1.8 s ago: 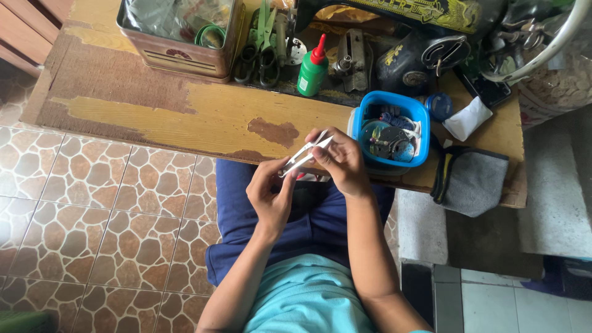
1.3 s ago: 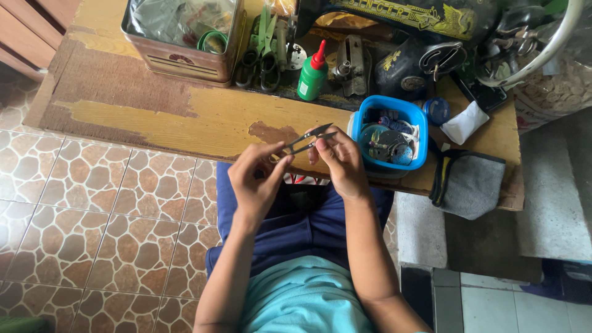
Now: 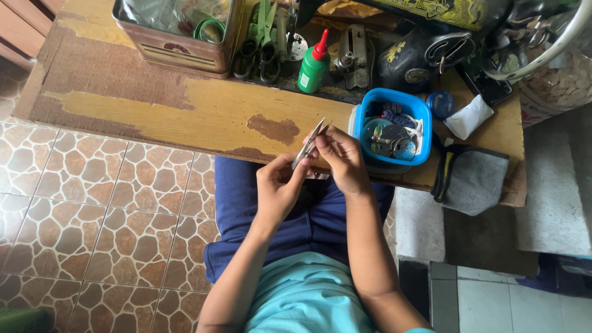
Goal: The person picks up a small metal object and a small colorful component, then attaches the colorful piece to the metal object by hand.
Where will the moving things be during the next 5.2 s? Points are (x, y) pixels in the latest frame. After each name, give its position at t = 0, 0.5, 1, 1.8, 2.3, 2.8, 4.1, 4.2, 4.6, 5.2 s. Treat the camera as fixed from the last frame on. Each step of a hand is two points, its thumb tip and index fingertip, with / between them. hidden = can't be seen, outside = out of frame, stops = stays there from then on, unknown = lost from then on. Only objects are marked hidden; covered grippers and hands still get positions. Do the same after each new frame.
metal thread snips: (310, 144) (313, 146) (310, 145) (312, 144) (312, 144) (312, 142) (290, 108) (290, 106) (288, 107) (291, 103)
left hand: (307, 162)/(310, 157) (298, 159)/(303, 155) (302, 159)/(304, 148) (302, 159)/(301, 145) (302, 158)/(302, 145) (301, 159)/(304, 147) (275, 117)/(275, 100) (275, 114)/(276, 99) (275, 117)/(280, 96) (274, 109)/(276, 94)
right hand: (318, 140)/(309, 143) (313, 154)/(307, 149) (310, 149)/(302, 139) (310, 147)/(302, 144) (308, 149)/(303, 146) (305, 150)/(303, 144) (294, 132)/(293, 127) (293, 132)/(293, 129) (294, 133)/(292, 124) (289, 136)/(289, 120)

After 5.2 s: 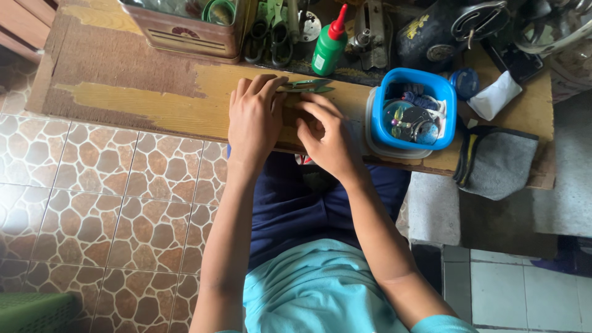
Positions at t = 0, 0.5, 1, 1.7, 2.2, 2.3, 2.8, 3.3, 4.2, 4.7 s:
small yellowish holder with colorful pins: (401, 121) (401, 121) (399, 121) (396, 120) (382, 110) (355, 120) (312, 114) (309, 115) (308, 119) (298, 127)
left hand: (282, 93)/(284, 77) (288, 94)/(288, 79) (373, 128)/(379, 112) (385, 123)/(384, 111) (318, 106)/(316, 101) (300, 107)/(302, 102) (298, 123)/(302, 115) (306, 128)/(303, 111) (298, 124)/(299, 121) (288, 124)/(287, 125)
right hand: (299, 122)/(298, 105) (306, 125)/(309, 110) (405, 122)/(408, 113) (402, 131)/(406, 119) (392, 118)/(401, 107) (367, 125)/(374, 110) (316, 119)/(317, 110) (316, 122)/(316, 102) (313, 129)/(308, 114) (310, 127)/(305, 117)

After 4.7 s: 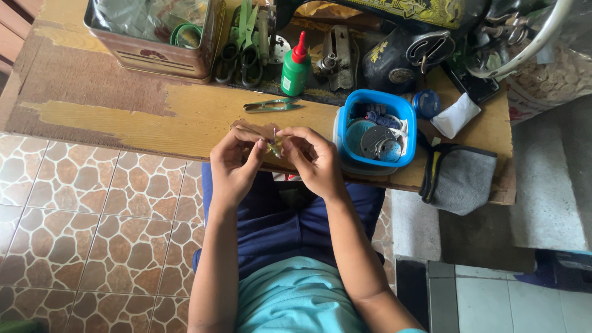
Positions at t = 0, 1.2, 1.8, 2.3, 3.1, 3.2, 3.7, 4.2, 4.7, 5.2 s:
small yellowish holder with colorful pins: (274, 145) (277, 135) (278, 151) (276, 143) (276, 141) (277, 147) (285, 144) (285, 137) (285, 135) (284, 147)
left hand: (264, 142)/(263, 143) (267, 142)/(265, 144) (267, 138)/(262, 153) (268, 151)/(264, 146) (268, 147)/(264, 143) (267, 145)/(263, 146) (279, 154)/(274, 148) (274, 146)/(273, 140) (274, 139)/(268, 139) (269, 138)/(268, 145)
right hand: (285, 145)/(281, 135) (289, 140)/(288, 133) (291, 140)/(297, 161) (291, 140)/(292, 149) (288, 141)/(287, 145) (289, 143)/(291, 154) (297, 137)/(294, 145) (298, 137)/(292, 134) (298, 136)/(293, 133) (297, 136)/(295, 150)

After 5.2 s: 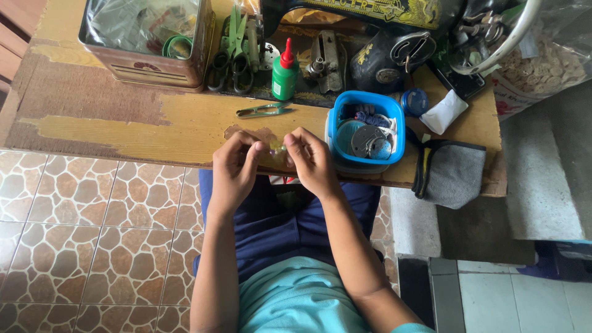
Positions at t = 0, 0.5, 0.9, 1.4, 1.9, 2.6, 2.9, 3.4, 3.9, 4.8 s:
left hand: (261, 143)/(260, 149) (265, 155)/(264, 148) (263, 153)/(261, 149) (261, 146)/(258, 147) (261, 147)/(258, 143) (261, 148)/(260, 145) (258, 146)/(257, 144) (263, 150)/(262, 145) (261, 148)/(260, 144) (264, 143)/(260, 158)
right hand: (288, 139)/(288, 153) (288, 138)/(291, 153) (285, 141)/(289, 156) (283, 143)/(283, 143) (281, 144)/(281, 136) (283, 142)/(282, 146) (281, 144)/(279, 142) (285, 142)/(286, 159) (280, 144)/(282, 156) (281, 146)/(282, 152)

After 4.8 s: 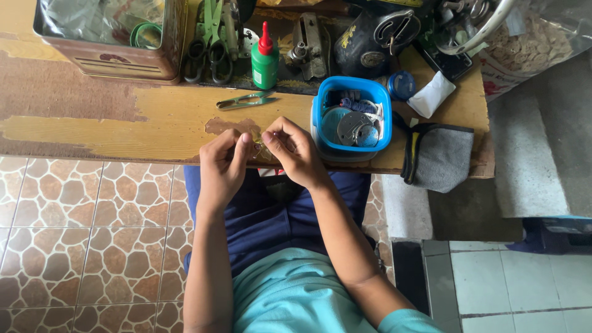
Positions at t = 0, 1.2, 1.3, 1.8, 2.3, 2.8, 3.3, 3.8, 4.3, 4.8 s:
left hand: (249, 134)/(246, 151) (250, 134)/(245, 138) (250, 133)/(248, 140) (254, 143)/(249, 139) (250, 139)/(249, 142) (248, 134)/(248, 146) (254, 142)/(251, 141) (254, 140)/(251, 149) stops
right hand: (266, 137)/(267, 143) (270, 133)/(269, 146) (270, 133)/(273, 152) (276, 130)/(278, 151) (269, 134)/(268, 143) (269, 134)/(272, 149) (271, 132)/(271, 144) (274, 131)/(280, 160) (269, 133)/(267, 140) (269, 132)/(269, 145)

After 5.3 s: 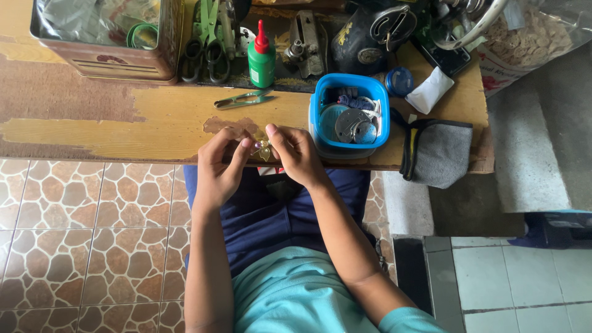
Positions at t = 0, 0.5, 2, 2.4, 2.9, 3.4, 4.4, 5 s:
small yellowish holder with colorful pins: (262, 148) (254, 135) (261, 143) (263, 146) (260, 149) (261, 144) (259, 139) (313, 114)
left hand: (248, 141)/(248, 143) (244, 137)/(244, 151) (249, 141)/(246, 147) (253, 143)/(249, 147) (246, 138)/(248, 152) (250, 146)/(245, 147) (252, 143)/(247, 153) (270, 143)/(266, 139)
right hand: (271, 130)/(274, 153) (264, 132)/(264, 138) (267, 133)/(266, 138) (267, 133)/(266, 140) (266, 136)/(267, 146) (268, 134)/(268, 144) (269, 145)/(267, 141) (318, 112)/(317, 105)

